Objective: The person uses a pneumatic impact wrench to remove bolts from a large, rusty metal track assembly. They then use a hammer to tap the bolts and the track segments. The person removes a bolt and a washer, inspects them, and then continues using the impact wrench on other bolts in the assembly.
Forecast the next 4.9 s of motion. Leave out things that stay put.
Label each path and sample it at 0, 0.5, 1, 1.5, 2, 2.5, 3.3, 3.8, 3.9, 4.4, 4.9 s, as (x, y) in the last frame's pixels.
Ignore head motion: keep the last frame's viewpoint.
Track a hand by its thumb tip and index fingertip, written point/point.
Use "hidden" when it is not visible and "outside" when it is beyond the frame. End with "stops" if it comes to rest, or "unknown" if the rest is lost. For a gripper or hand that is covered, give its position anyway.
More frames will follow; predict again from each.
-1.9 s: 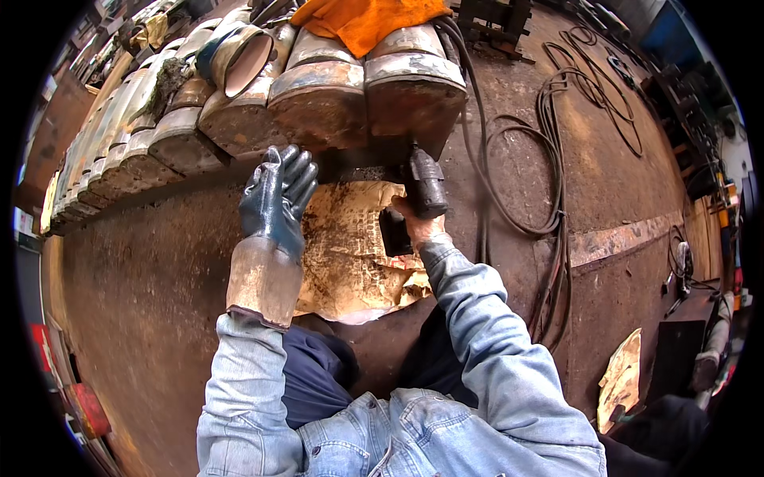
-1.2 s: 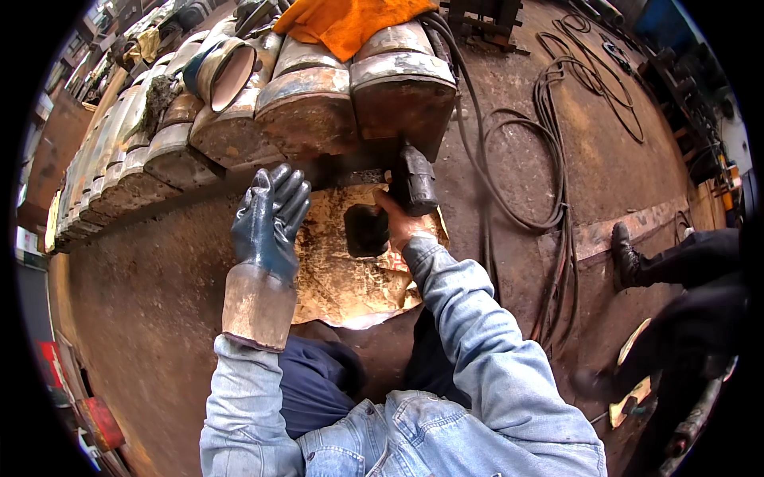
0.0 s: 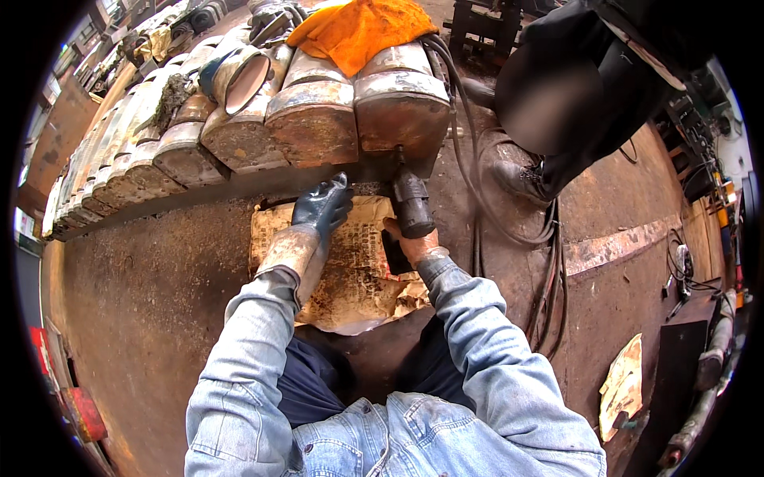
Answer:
black impact wrench: (411, 207) (414, 206) (411, 196) (417, 199) (411, 209) (406, 213) (408, 205) (405, 166) (406, 162) (383, 161) (384, 163)
left hand: (343, 174)/(342, 185) (366, 166)/(364, 177) (365, 165)/(363, 177) (382, 152)/(383, 163) (380, 150)/(395, 163) (363, 148)/(387, 153) (358, 155)/(358, 152) (329, 214)/(314, 207) (327, 211)/(314, 202) (303, 216)/(296, 211) (314, 207)/(310, 204)
right hand: (385, 224)/(398, 209) (389, 222)/(401, 204) (387, 208)/(403, 198) (391, 210)/(403, 178) (383, 235)/(393, 184) (383, 241)/(390, 199) (384, 230)/(389, 206) (371, 180)/(377, 168) (370, 175)/(377, 169) (382, 167)/(377, 162) (369, 173)/(368, 169)

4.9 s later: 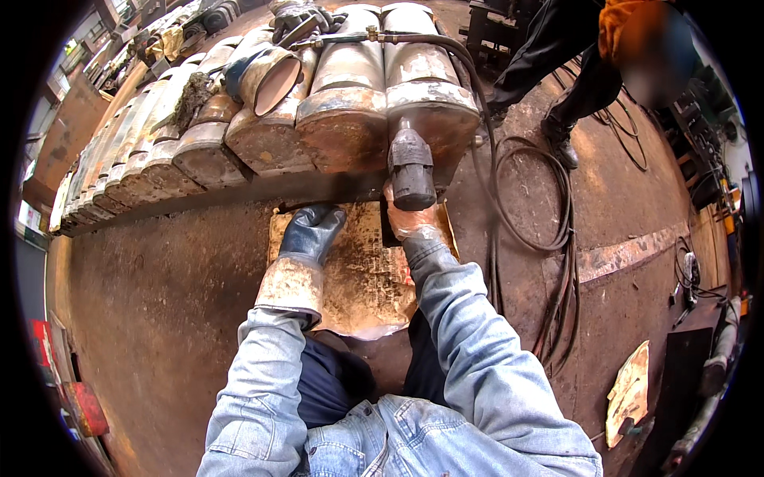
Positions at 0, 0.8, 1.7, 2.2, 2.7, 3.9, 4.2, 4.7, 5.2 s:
black impact wrench: (411, 172) (433, 192) (416, 220) (413, 222) (413, 221) (410, 193) (406, 196) (410, 200) (425, 210)
left hand: (341, 213)/(336, 210) (356, 155)/(373, 173) (358, 156)/(374, 157) (357, 166)/(367, 162) (357, 167)/(363, 159) (360, 230)/(341, 218) (348, 224)/(333, 217) (344, 186)/(345, 196) (370, 164)/(378, 186)
right hand: (396, 182)/(394, 178) (407, 211)/(416, 182) (394, 253)/(392, 199) (393, 257)/(386, 202) (390, 257)/(387, 203) (403, 198)/(400, 198) (411, 197)/(401, 189) (388, 219)/(400, 205) (399, 236)/(408, 206)

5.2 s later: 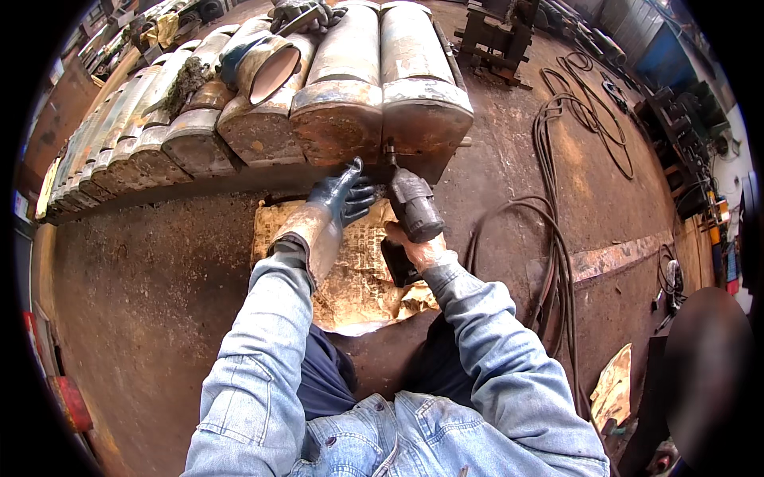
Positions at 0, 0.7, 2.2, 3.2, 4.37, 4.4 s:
black impact wrench: (413, 207) (401, 203) (456, 199) (444, 193) (466, 203) (468, 205)
left hand: (362, 158)/(368, 181) (380, 147)/(383, 160) (387, 149)/(388, 161) (388, 194)/(382, 185) (395, 155)/(402, 178) (398, 153)/(406, 176)
right hand: (387, 232)/(396, 203) (381, 214)/(390, 204) (428, 213)/(440, 202) (432, 201)/(444, 194) (439, 215)/(448, 189) (440, 216)/(448, 188)

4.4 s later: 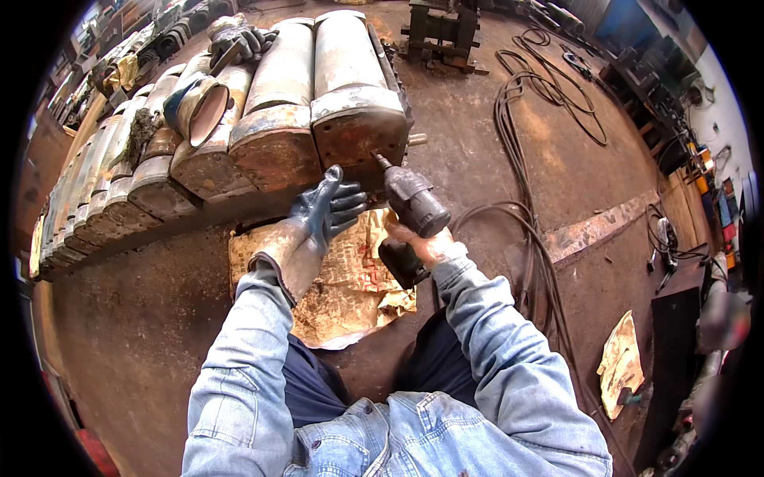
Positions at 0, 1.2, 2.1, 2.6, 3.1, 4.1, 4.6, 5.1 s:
black impact wrench: (413, 205) (383, 218) (415, 178) (415, 172) (402, 173) (415, 174) (403, 173) (408, 174)
left hand: (328, 169)/(347, 188) (318, 159)/(339, 161) (318, 245)/(304, 232) (312, 254)/(299, 246) (295, 283)/(282, 271) (321, 275)/(305, 266) (313, 275)/(300, 270) (303, 277)/(289, 272)
right hand: (385, 222)/(391, 192) (355, 253)/(355, 198) (382, 192)/(389, 180) (384, 186)/(393, 174) (372, 183)/(386, 168) stops

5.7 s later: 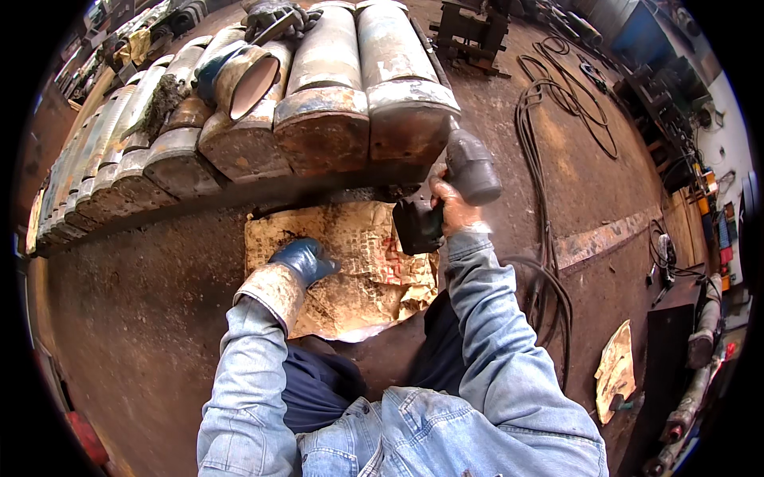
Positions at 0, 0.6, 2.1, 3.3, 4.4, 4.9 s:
black impact wrench: (466, 172) (459, 171) (371, 229) (367, 268) stops
small metal bolt: hidden hidden (249, 181) (217, 192) (208, 191) (211, 183)
left hand: (332, 269)/(322, 264) (349, 266)/(336, 261) (224, 168)/(255, 159) (190, 178)/(218, 170) (182, 177)/(210, 168) (185, 163)/(220, 144)
right hand: (431, 180)/(439, 171) (428, 186)/(448, 174) (359, 248)/(364, 231) (268, 128)/(255, 110) (172, 98)/(171, 68) (219, 198)/(216, 135)

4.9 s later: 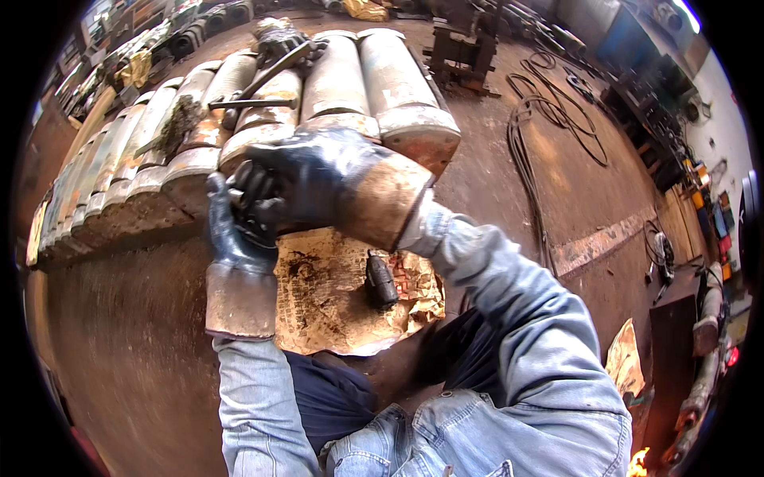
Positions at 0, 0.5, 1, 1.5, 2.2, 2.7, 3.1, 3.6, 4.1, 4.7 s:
ball-peen hammer: (282, 67) (282, 67) (282, 67) (282, 67) (282, 67) (282, 67) (282, 67) (268, 94) (358, 14) (514, 166)
small metal bolt: (239, 200) (294, 233) (273, 218) (278, 230) (298, 249) (272, 225) (252, 195) hidden hidden hidden
left hand: (214, 181)/(246, 165) (277, 216)/(304, 213) (261, 195)/(286, 199) (276, 212)/(295, 210) (299, 235)/(316, 230) (254, 197)/(287, 202) (230, 177)/(264, 171) (233, 191)/(237, 185) (281, 184)/(277, 176) (393, 181)/(392, 179)
right hand: (253, 213)/(250, 156) (299, 251)/(289, 238) (291, 231)/(271, 205) (276, 256)/(267, 239) (294, 266)/(279, 241) (277, 249)/(265, 232) (251, 78)/(249, 61) (256, 78)/(257, 62) (361, 52)/(378, 41) (488, 170)/(487, 172)

